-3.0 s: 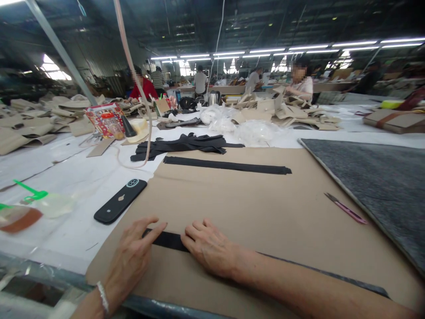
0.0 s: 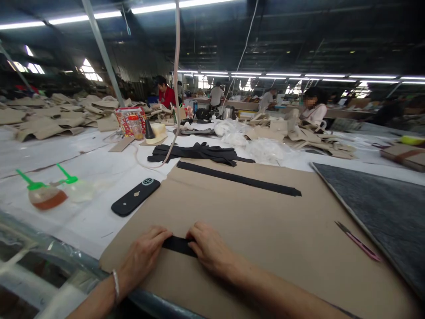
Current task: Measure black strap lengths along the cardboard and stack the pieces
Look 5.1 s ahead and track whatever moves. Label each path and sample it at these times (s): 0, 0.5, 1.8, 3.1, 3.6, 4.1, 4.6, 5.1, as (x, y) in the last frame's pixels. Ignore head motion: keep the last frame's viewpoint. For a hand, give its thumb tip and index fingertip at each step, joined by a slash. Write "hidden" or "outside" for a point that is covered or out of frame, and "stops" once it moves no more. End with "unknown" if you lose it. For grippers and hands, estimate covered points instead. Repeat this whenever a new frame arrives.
black fabric strap: (183, 246) (252, 259) (267, 264) (232, 263) (241, 266) (233, 264) (240, 266) (269, 279)
left hand: (162, 240)/(174, 236) (158, 245)/(174, 237) (164, 245)/(188, 240) (190, 257)/(218, 249) (190, 256)/(217, 249) (242, 276)/(261, 269) (255, 283)/(276, 277) (242, 277)/(276, 278)
right hand: (192, 245)/(188, 243) (194, 246)/(194, 248) (217, 257)/(218, 258) (252, 273)/(252, 275) (276, 284)/(277, 288) (283, 288)/(281, 289) (304, 297)/(302, 299) (336, 311)/(331, 311)

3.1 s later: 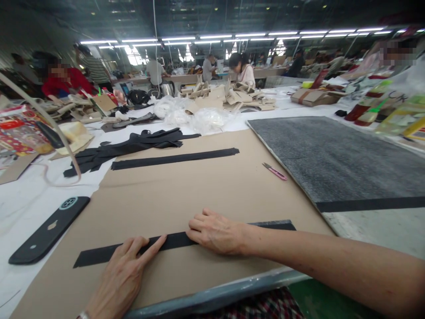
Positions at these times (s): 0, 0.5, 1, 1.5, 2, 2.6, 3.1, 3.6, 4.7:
black fabric strap: (178, 240) (187, 238) (173, 243) (178, 241) (209, 236) (213, 237) (219, 236) (223, 236) (185, 242)
left hand: (136, 259)/(164, 235) (136, 257)/(164, 235) (187, 246)/(204, 231) (198, 246)/(215, 231) (191, 246)/(217, 231) (240, 238)/(253, 228) (239, 237)/(261, 225) (239, 237)/(263, 226) (221, 243)/(227, 222)
right hand: (194, 239)/(197, 240) (214, 236)/(216, 238) (218, 237)/(219, 238) (235, 234)/(236, 235) (255, 231)/(254, 232) (266, 232)/(264, 232) (282, 230)/(278, 229) (296, 230)/(291, 229) (266, 236)/(249, 224)

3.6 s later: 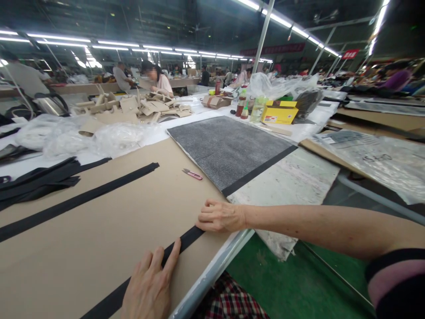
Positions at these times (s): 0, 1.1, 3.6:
black fabric strap: (126, 289) outside (54, 208)
left hand: (156, 270)/(179, 240) (131, 296)/(136, 263) outside
right hand: (204, 227)/(203, 226) (182, 249)/(164, 248) (146, 162)/(134, 161)

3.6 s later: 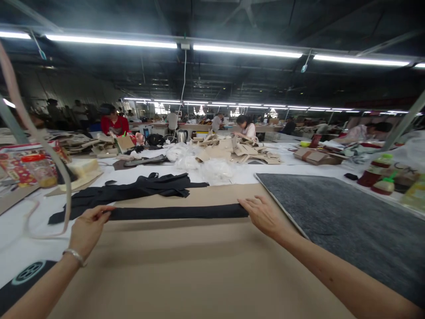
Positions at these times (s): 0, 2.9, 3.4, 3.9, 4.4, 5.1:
black fabric strap: (178, 213) (213, 214) stops
left hand: (113, 210)/(112, 208) outside outside outside/(382, 310) outside outside
right hand: (252, 208)/(238, 201) outside outside outside outside unknown

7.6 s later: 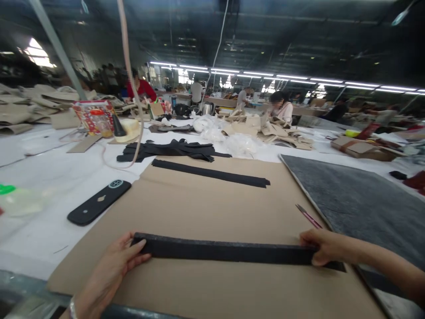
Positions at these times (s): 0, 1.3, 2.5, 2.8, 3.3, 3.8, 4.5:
black fabric strap: (232, 252) (229, 246) (228, 243) (226, 243) (224, 242) (236, 243) (237, 241)
left hand: (151, 240)/(147, 236) (127, 270)/(139, 246) (127, 267)/(136, 247) (123, 265)/(133, 248) (120, 267)/(132, 249) (120, 267)/(137, 252) (129, 258)/(153, 242)
right hand: (320, 259)/(310, 256) (147, 243)/(141, 242) (149, 250)/(141, 246) (149, 249)/(137, 243) (149, 250)/(133, 244) (160, 245)/(156, 244) (165, 248)/(168, 249)

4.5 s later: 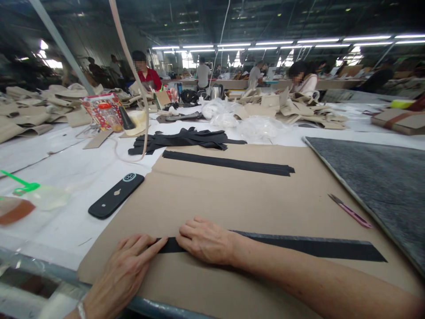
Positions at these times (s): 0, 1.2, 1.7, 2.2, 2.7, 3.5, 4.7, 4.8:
black fabric strap: (266, 242) (272, 240) (240, 244) (252, 243) (266, 247) (227, 234) (263, 249) (263, 248)
left hand: (148, 253)/(170, 238) (199, 257)/(211, 239) (197, 253)/(221, 237) (197, 253)/(222, 240) (237, 249)/(255, 236) (251, 250)/(256, 238) (236, 249)/(271, 247) (240, 249)/(270, 245)
right hand: (183, 245)/(186, 246) (226, 246)/(229, 246) (255, 245)/(255, 247) (281, 246)/(280, 248) (303, 248)/(298, 249) (291, 261)/(288, 261) (338, 282)/(324, 273) (340, 282)/(326, 273)

